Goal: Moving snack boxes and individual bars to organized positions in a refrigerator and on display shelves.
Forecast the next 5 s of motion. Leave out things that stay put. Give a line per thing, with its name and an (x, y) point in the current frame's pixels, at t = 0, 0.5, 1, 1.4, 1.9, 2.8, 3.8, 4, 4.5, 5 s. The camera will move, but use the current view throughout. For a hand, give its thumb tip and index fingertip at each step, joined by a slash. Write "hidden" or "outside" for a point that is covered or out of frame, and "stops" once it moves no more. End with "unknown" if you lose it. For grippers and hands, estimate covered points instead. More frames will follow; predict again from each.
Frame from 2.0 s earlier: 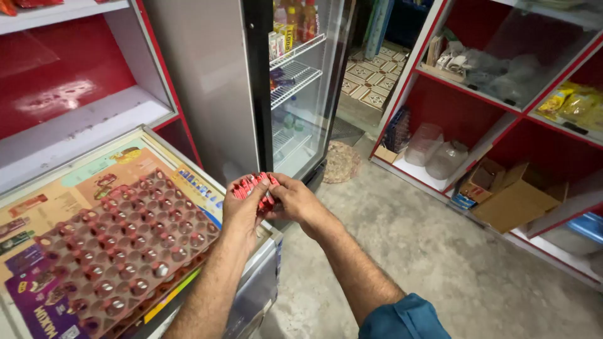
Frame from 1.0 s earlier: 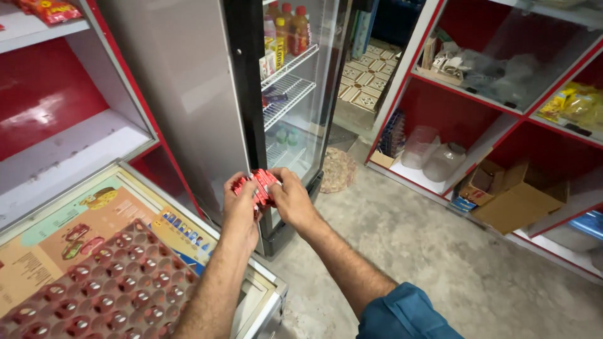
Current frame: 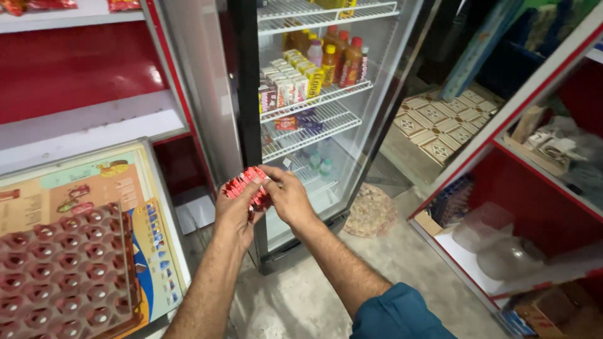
bunch of red KitKat bars: (247, 185) (231, 183) (217, 158) (209, 145) (201, 138) (202, 146) (213, 150) (211, 154) (214, 154) (225, 160)
glass refrigerator door with black frame: (316, 113) (316, 113) (316, 113) (316, 113) (316, 113) (316, 113) (331, 101) (334, 103) (428, 92) (473, 85)
left hand: (256, 180)/(245, 177) (245, 178)/(229, 176) (236, 153)/(229, 154) (227, 142)/(217, 140) (217, 137)/(210, 134) (220, 142)/(213, 138) (232, 144)/(224, 138) (232, 146)/(224, 141) (242, 154)/(234, 145) (239, 158)/(226, 152)
right hand: (267, 180)/(262, 168) (253, 182)/(249, 176) (242, 162)/(240, 154) (231, 153)/(235, 143) (218, 154)/(223, 141) (222, 152)/(226, 144) (236, 151)/(239, 141) (235, 152)/(239, 141) (240, 162)/(241, 158) (243, 171)/(226, 137)

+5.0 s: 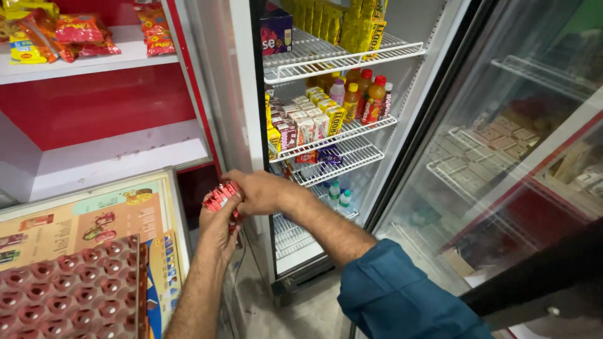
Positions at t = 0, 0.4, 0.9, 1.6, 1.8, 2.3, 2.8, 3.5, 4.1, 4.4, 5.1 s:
bunch of red KitKat bars: (222, 197) (235, 202) (255, 199) (286, 185) (299, 179) (314, 178) (312, 180) (317, 167) (324, 154) (322, 151) (320, 148)
left hand: (238, 195)/(226, 188) (224, 191)/(226, 190) (248, 189)/(250, 188) (276, 179)/(282, 176) (284, 173)/(283, 172) (296, 174)/(310, 167) (300, 183)/(302, 173) (307, 168)/(303, 160) (325, 166)/(315, 149) (322, 160)/(314, 150) (322, 155)/(317, 150)
right hand: (239, 211)/(225, 174) (239, 208)/(228, 180) (259, 196)/(254, 177) (287, 191)/(295, 172) (298, 197)/(295, 170) (317, 196)/(312, 165) (317, 198)/(310, 163) (322, 183)/(316, 154) (328, 167)/(322, 146) (328, 162)/(322, 144) (325, 161)/(316, 145)

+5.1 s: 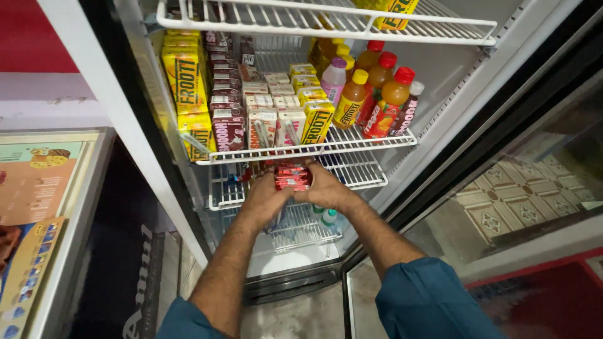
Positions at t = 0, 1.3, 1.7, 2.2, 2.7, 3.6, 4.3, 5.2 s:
bunch of red KitKat bars: (292, 177) (285, 173) (285, 173) (283, 172) (284, 176) (280, 173) (284, 175) (281, 170)
left hand: (290, 189)/(288, 178) (281, 182)/(270, 165) (284, 187)/(271, 164) (283, 188)/(271, 175) (268, 156)/(265, 166) (268, 157)/(265, 151) (269, 152)/(264, 148) (274, 160)/(269, 154)
right hand: (292, 198)/(290, 169) (285, 186)/(282, 166) (292, 187)/(286, 170) (290, 182)/(296, 155) (302, 157)/(290, 161) (285, 188)/(282, 157) (279, 190)/(280, 159) (282, 160)/(289, 154)

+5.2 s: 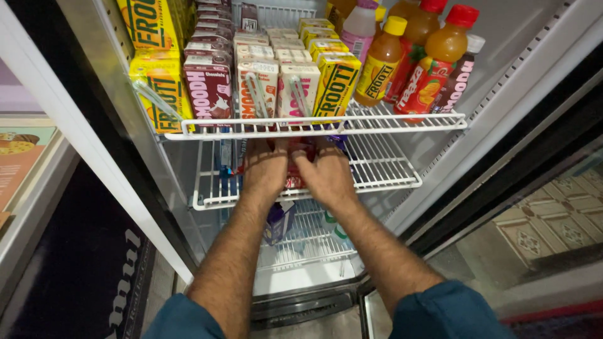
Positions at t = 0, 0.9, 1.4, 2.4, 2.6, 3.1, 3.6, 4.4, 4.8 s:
bunch of red KitKat bars: (295, 168) (288, 172) (292, 169) (285, 172) (284, 175) (285, 175) (287, 174) (279, 157) (279, 157)
bunch of purple chocolate bars: (336, 141) (336, 141) (336, 141) (336, 141) (336, 141) (336, 141) (336, 141) (343, 162) (338, 149)
left hand: (285, 157)/(279, 150) (278, 146)/(277, 137) (265, 134)/(261, 137) (278, 191)/(265, 177) (268, 189)/(269, 184) (266, 192)/(260, 175) (276, 197)/(263, 173) (311, 179)/(311, 164) (322, 169)/(322, 160)
right hand: (297, 153)/(305, 146) (293, 152)/(288, 139) (315, 152)/(311, 134) (296, 200)/(302, 197) (296, 203)/(299, 198) (293, 206)/(308, 189) (293, 207)/(309, 201) (316, 190)/(329, 171) (331, 167)/(340, 151)

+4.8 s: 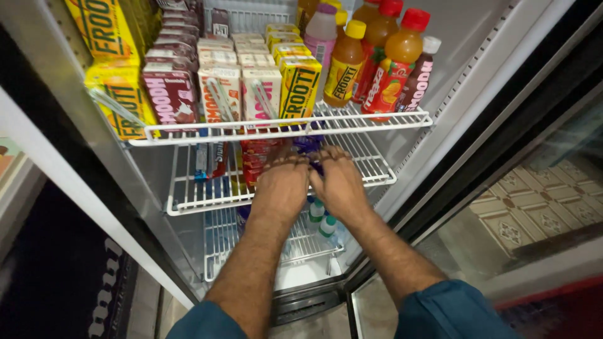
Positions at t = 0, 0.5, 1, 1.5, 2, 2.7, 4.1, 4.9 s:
bunch of purple chocolate bars: (308, 149) (312, 159) (309, 151) (314, 153) (325, 160) (327, 164) stops
left hand: (303, 173)/(303, 164) (315, 173)/(308, 156) (318, 176)/(308, 155) (319, 175)/(307, 149) (321, 177)/(308, 142) (325, 174)/(310, 145) (320, 170)/(306, 157) (323, 174)/(310, 156)
right hand: (311, 170)/(320, 153) (316, 168)/(320, 143) (313, 166)/(315, 144) (316, 168)/(321, 143) (317, 169)/(325, 143) (325, 175)/(327, 145) (328, 171)/(333, 152) (326, 177)/(337, 153)

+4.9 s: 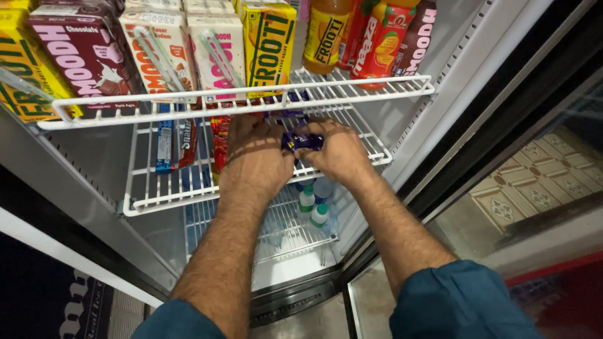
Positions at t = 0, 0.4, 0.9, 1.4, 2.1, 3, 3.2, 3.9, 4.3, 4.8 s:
bunch of purple chocolate bars: (301, 140) (301, 137) (301, 138) (302, 135) (298, 116) (298, 116) (298, 116) (303, 114) (298, 112) (292, 108)
left hand: (294, 152)/(278, 131) (297, 146)/(280, 127) (297, 149)/(277, 132) (294, 146)/(275, 106) (261, 202)/(241, 146) (256, 204)/(242, 139) (271, 182)/(260, 129) (292, 135)/(286, 119) (286, 112)/(280, 107) (287, 106)/(278, 105)
right hand: (299, 156)/(311, 128) (296, 149)/(313, 117) (297, 153)/(307, 125) (303, 140)/(315, 108) (281, 192)/(298, 146) (288, 194)/(295, 153) (296, 170)/(297, 132) (302, 133)/(304, 101) (298, 126)/(304, 107) (297, 131)/(294, 116)

